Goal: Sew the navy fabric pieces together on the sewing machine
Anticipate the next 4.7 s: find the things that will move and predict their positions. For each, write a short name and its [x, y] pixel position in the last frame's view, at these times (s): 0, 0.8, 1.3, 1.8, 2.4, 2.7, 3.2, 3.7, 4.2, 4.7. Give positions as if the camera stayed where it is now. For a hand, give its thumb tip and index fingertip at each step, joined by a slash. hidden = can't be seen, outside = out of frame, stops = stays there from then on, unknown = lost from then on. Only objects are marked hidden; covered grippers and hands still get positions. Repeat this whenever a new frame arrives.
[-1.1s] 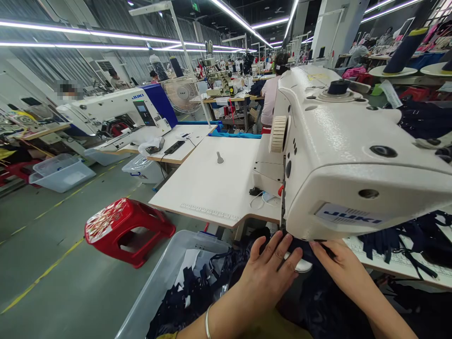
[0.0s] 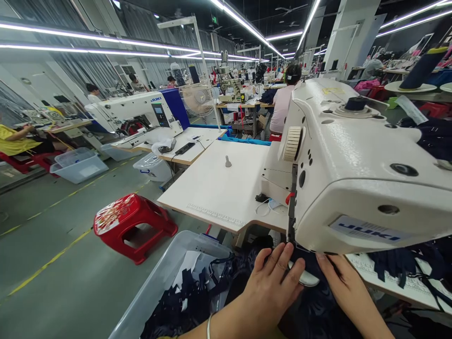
navy patterned garment: [316, 301] [305, 298] [307, 310] [313, 307] [316, 303] [324, 295] [329, 300] [311, 306] [318, 308] [316, 309]
navy strap with slider: hidden hidden hidden hidden hidden hidden [389, 254] [351, 276] [324, 261] [316, 260]
left hand: [300, 284]/[303, 262] [255, 253]/[263, 256] [287, 282]/[308, 273] [291, 282]/[307, 266] [293, 279]/[307, 262] [292, 277]/[307, 258] [295, 276]/[312, 262] [296, 306]/[298, 282] [306, 289]/[313, 283] [306, 290]/[322, 282]
right hand: [317, 256]/[310, 250] [342, 297]/[342, 302] [314, 259]/[309, 261] [319, 252]/[319, 252] [319, 249]/[317, 253] [342, 244]/[337, 249] [389, 245]/[397, 252] [345, 270]/[335, 273] [329, 249]/[332, 257] [321, 252]/[321, 253]

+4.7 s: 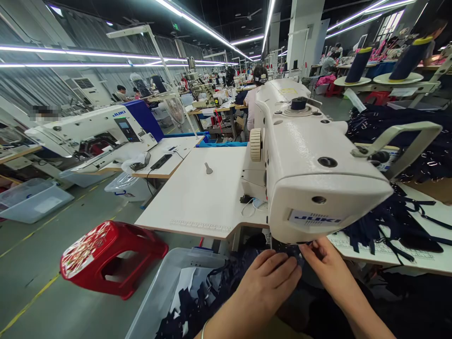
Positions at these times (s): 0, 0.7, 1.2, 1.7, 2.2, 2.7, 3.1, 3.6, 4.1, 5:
navy patterned garment: [300, 299] [301, 296] [309, 286] [313, 290] [314, 289] [314, 289] [312, 288] [313, 286] [313, 285] [290, 272]
left hand: [290, 283]/[303, 271] [298, 281]/[302, 266] [300, 281]/[301, 257] [303, 277]/[301, 253] [303, 275]/[300, 252] [305, 272]/[297, 252] [307, 278]/[296, 254] [307, 278]/[299, 253] [309, 274]/[299, 250] [271, 268]/[264, 261]
right hand: [301, 242]/[302, 243] [302, 242]/[302, 245] [296, 232]/[287, 231] [294, 229]/[285, 226] [295, 230]/[283, 226] [291, 230]/[285, 227] [290, 230]/[283, 224] [297, 228]/[290, 230] [293, 225]/[285, 219] [287, 219]/[281, 204]

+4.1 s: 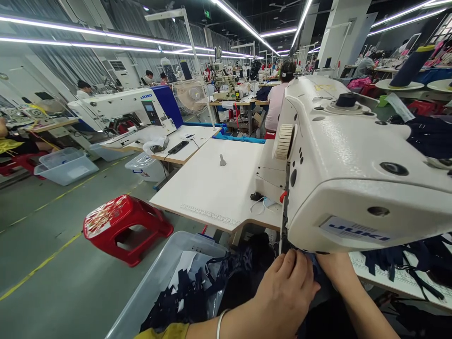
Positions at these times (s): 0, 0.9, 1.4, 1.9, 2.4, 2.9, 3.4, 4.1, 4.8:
navy patterned garment: [321, 297] [297, 277] [299, 291] [301, 307] [304, 329] [305, 333] outside [313, 328] [310, 337]
navy strap with slider: hidden hidden [350, 238] outside [316, 285] [309, 297] [327, 307] [332, 291] [354, 315]
left hand: [320, 284]/[311, 258] [279, 269]/[270, 261] unknown
right hand: [305, 231]/[297, 223] [302, 224]/[297, 207] [370, 233]/[358, 232] outside [322, 295]/[312, 286] [316, 303]/[308, 302] [322, 285]/[318, 298] [338, 288]/[331, 286] [322, 310]/[327, 317]

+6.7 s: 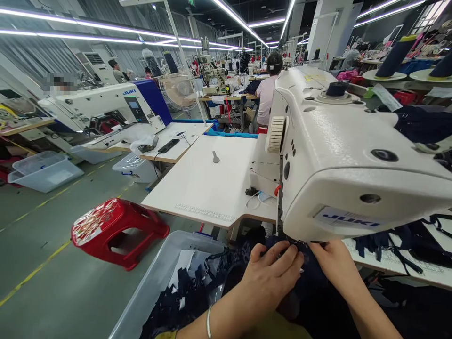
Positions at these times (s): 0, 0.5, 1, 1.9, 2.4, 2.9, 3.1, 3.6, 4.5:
navy patterned garment: [314, 287] [314, 287] [312, 307] [314, 321] [307, 316] [309, 295] [312, 286] [315, 283] [314, 283]
navy strap with slider: [305, 248] [305, 248] [314, 251] [340, 290] [320, 268] [305, 246] stops
left hand: [296, 270]/[303, 257] [297, 269]/[302, 255] [312, 289]/[308, 269] [306, 282]/[310, 277] [299, 279]/[302, 279] [289, 279]/[302, 269] [290, 275]/[304, 265] [304, 271]/[301, 247] [301, 269]/[300, 245]
right hand: [307, 237]/[303, 239] [304, 229]/[297, 226] [310, 261]/[316, 272] [322, 289]/[313, 287] [309, 275]/[307, 272] [301, 247]/[303, 242] [307, 240]/[303, 233] [305, 229]/[297, 227] [298, 223]/[294, 230]

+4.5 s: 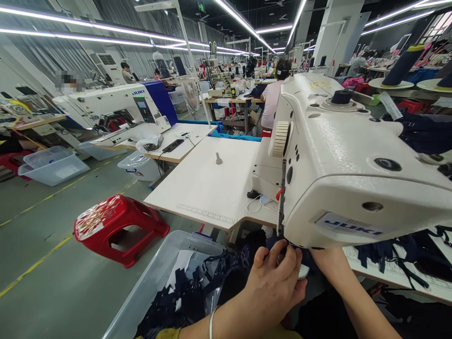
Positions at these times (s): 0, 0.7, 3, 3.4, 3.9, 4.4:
navy patterned garment: [314, 290] [305, 284] [297, 298] [292, 306] [296, 305] [305, 299]
left hand: [302, 276]/[301, 251] [301, 271]/[303, 251] [285, 295]/[289, 283] outside/[293, 280] [290, 275]/[303, 267] [290, 269]/[299, 255]
right hand: [300, 228]/[296, 235] [304, 252]/[293, 247] [316, 263]/[305, 275] [297, 293]/[286, 293] [305, 268]/[294, 254] unknown

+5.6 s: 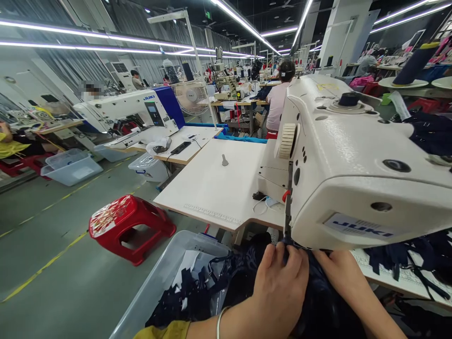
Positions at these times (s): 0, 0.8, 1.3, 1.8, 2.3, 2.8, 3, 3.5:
navy patterned garment: [318, 297] [320, 286] [312, 286] [314, 288] [316, 286] [307, 284] [308, 284] [322, 311]
left hand: [298, 267]/[302, 249] [341, 311]/[309, 254] [301, 283]/[308, 262] [302, 278]/[307, 256] [300, 277]/[305, 255] [294, 271]/[304, 252] [297, 272]/[308, 253] [331, 318]/[326, 284]
right hand: [311, 243]/[311, 254] [313, 241]/[308, 234] [314, 248]/[315, 251] [314, 243]/[312, 242] [313, 245]/[310, 242] [323, 240]/[307, 240] [315, 255]/[306, 261] [350, 316]/[342, 314]

